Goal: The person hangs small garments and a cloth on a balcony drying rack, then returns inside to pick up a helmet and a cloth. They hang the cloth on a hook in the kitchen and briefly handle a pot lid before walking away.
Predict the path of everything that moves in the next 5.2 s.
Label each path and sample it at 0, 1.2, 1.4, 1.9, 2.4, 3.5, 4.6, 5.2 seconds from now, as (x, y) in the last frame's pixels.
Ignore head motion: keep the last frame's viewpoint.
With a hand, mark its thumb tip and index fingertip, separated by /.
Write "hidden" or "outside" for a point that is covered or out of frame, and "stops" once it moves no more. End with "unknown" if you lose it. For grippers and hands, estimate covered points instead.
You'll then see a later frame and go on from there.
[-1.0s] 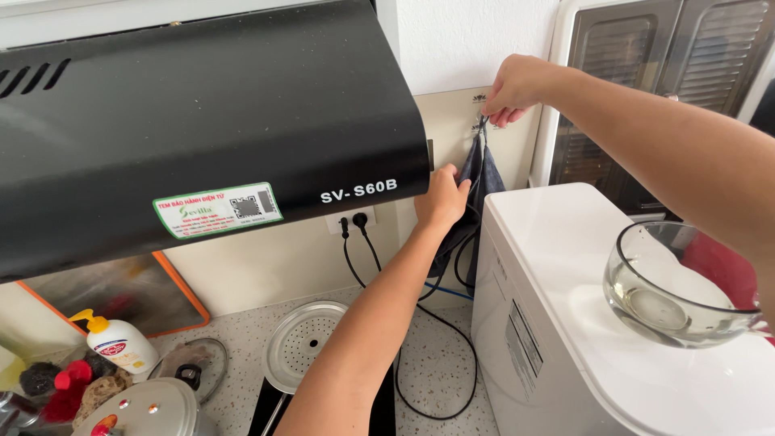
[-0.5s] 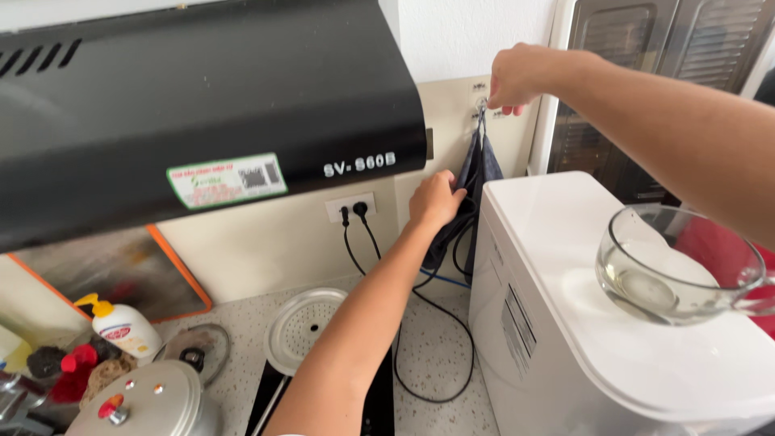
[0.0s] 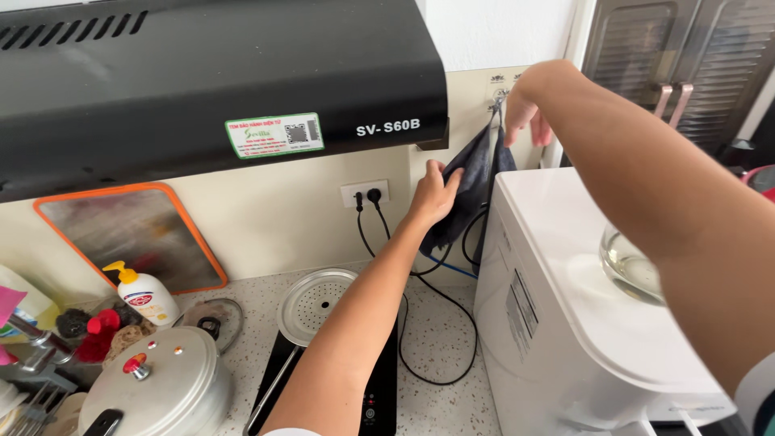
dark grey cloth: (470, 188) (467, 232) (467, 232) (467, 232) (467, 232) (467, 232) (448, 180) (177, 407)
left hand: (458, 171)/(440, 171) (326, 258)/(294, 282) (228, 314)/(217, 336) outside outside (468, 173)/(460, 150) (439, 138)/(438, 124) (65, 409)/(113, 389)
right hand: (511, 147)/(525, 129) (402, 221)/(411, 212) (316, 281)/(333, 271) outside outside (478, 155)/(491, 155) (495, 27)/(485, 34) (143, 401)/(184, 317)

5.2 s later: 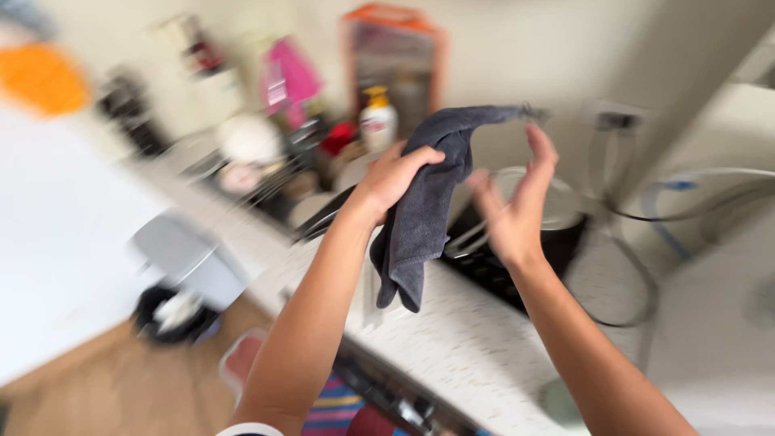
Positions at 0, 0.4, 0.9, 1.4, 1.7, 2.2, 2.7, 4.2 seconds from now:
dark grey cloth: (421, 206) (175, 344) outside (32, 325) (139, 264) (217, 235) (257, 202) (293, 189)
left hand: (438, 151)/(449, 158) (50, 285)/(123, 284) outside outside/(18, 275) (45, 256)/(70, 238) (132, 216)/(160, 195) (195, 166)/(218, 153) (261, 148)/(275, 146)
right hand: (479, 173)/(536, 128) (79, 406)/(37, 348) outside outside (21, 260)/(65, 243) (143, 208)/(179, 196) (204, 163)/(234, 156) (354, 106)/(363, 105)

